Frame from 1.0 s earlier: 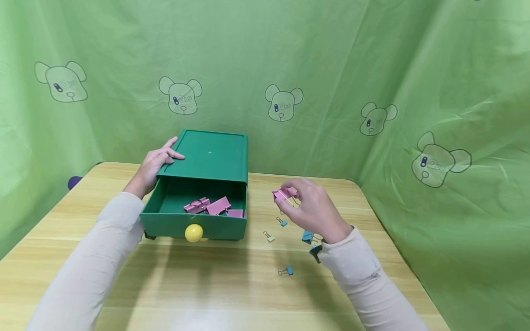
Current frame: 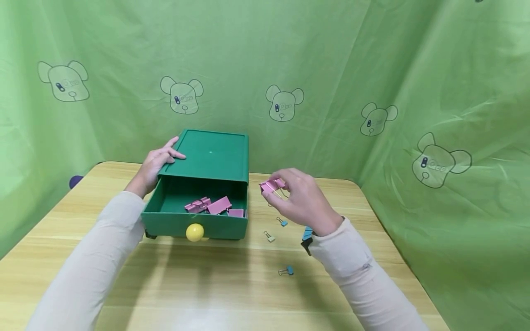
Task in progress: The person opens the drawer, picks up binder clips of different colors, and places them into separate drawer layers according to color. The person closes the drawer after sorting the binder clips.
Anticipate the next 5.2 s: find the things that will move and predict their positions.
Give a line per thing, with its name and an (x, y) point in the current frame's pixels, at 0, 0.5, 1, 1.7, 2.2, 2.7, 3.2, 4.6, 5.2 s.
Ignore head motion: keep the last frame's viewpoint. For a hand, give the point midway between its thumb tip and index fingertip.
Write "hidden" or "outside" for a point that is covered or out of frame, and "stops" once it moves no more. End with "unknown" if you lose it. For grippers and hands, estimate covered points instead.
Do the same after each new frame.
large pink binder clips: (271, 187) (262, 184) (253, 182) (245, 180) (237, 179) (230, 181) (228, 184) (227, 203) (227, 203)
right hand: (280, 189) (271, 186) (262, 185) (255, 183) (248, 183) (241, 184) (240, 187) (261, 186) (286, 189)

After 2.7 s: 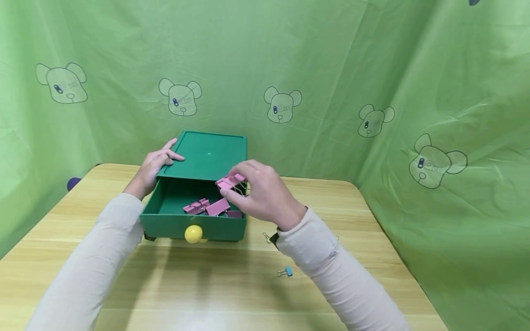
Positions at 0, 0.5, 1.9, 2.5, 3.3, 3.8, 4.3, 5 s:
large pink binder clips: (229, 182) (226, 185) (225, 204) stops
right hand: (240, 185) (238, 188) (259, 187) (284, 190) (315, 196) (336, 201) (337, 198) (283, 191)

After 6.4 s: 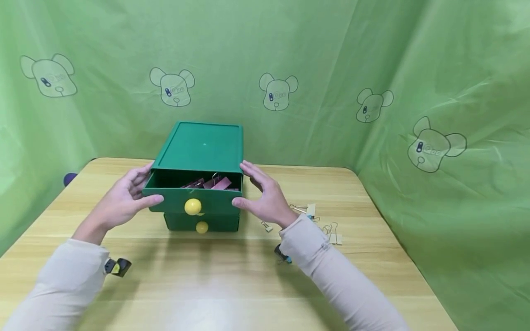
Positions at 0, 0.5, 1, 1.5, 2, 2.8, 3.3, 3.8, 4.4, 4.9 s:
green top drawer with yellow knob: (195, 193) (196, 186) (197, 185) stops
green middle drawer with yellow knob: hidden (200, 207) (200, 207) (200, 207) (200, 207) (200, 207) (200, 208) (198, 213) (196, 225) (196, 226)
left hand: (172, 178) (175, 177) (175, 177) (174, 175) (175, 168) (195, 156) (191, 154) stops
right hand: (249, 180) (249, 176) (249, 174) (248, 173) (249, 172) (215, 209) (213, 212) (210, 227) (208, 249) (207, 256)

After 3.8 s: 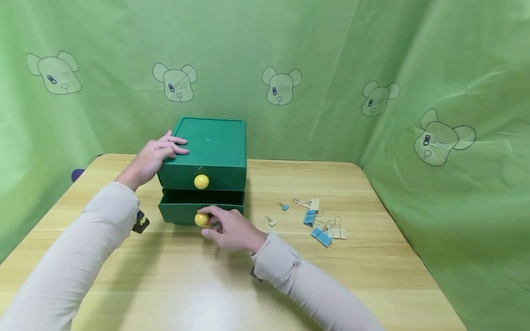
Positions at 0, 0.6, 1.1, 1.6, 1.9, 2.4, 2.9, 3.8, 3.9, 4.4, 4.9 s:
green middle drawer with yellow knob: (202, 208) (200, 220) stops
small blue binder clip: (290, 253) (290, 253) (290, 253) (290, 253) (290, 253) (290, 253) (290, 253) (289, 249) (288, 248) (285, 240) (279, 230)
right hand: (214, 222) (211, 244) (211, 251) (214, 250) (226, 244) (266, 216) (287, 231) (298, 251) (298, 250) (294, 242) (288, 227)

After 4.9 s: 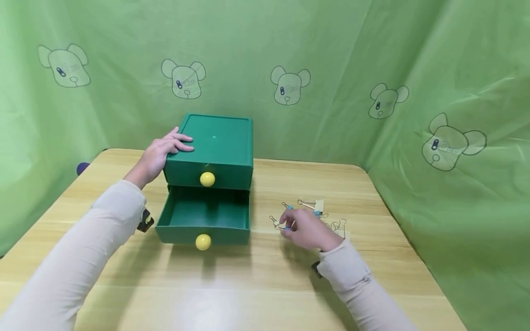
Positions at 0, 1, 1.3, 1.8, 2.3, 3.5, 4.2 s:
small blue binder clip: (286, 230) (273, 211) (269, 208) (264, 205) (256, 202) (240, 218) (240, 218)
right hand: (294, 227) (281, 211) (278, 209) (273, 206) (265, 205) (258, 201) (274, 201)

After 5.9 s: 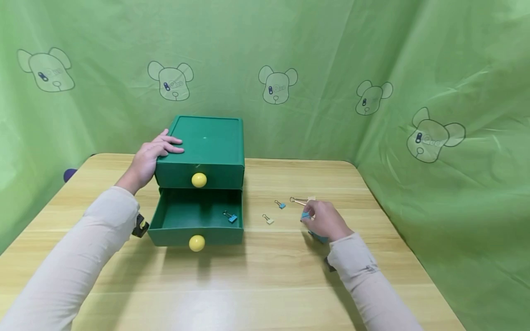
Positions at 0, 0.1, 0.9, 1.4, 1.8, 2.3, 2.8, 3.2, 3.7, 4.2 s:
large blue binder clip: (317, 237) (317, 237) (315, 232) (315, 231) (315, 229) (312, 223) (308, 217) (303, 213) (298, 209) (293, 206)
right hand: (316, 215) (320, 219) (325, 231) (325, 231) (324, 229) (322, 225) (318, 220) (314, 214) (308, 209) (302, 206)

